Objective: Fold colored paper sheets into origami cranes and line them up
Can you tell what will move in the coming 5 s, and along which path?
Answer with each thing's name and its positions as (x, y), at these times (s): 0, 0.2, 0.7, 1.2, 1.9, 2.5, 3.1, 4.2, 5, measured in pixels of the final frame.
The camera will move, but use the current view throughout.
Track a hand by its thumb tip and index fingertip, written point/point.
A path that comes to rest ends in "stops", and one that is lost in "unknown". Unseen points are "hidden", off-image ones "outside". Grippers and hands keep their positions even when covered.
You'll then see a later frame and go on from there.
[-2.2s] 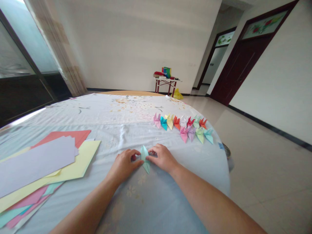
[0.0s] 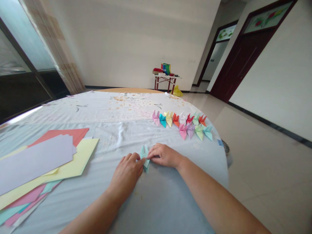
mint green origami crane: (145, 158) (146, 158) (146, 158) (146, 158) (145, 159) (146, 159) (145, 160) (146, 165) (147, 167)
left hand: (142, 166)/(147, 164) (141, 168)/(148, 163) (140, 168)/(146, 165) (139, 168)/(148, 162) (136, 161)/(142, 157) (143, 161)/(142, 160) (148, 154)/(148, 157) (152, 155)/(151, 159) (152, 155)/(152, 159)
right hand: (151, 161)/(146, 161) (151, 161)/(145, 162) (155, 160)/(146, 160) (155, 162)/(145, 161) (156, 162)/(147, 162) (148, 158)/(150, 152) (153, 147)/(149, 145) (152, 151)/(152, 152) (152, 149)/(153, 152)

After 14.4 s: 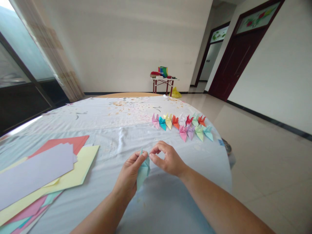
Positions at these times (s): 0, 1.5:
mint green origami crane: (143, 171) (147, 163)
right hand: (152, 156)/(152, 156) (159, 140)/(154, 148)

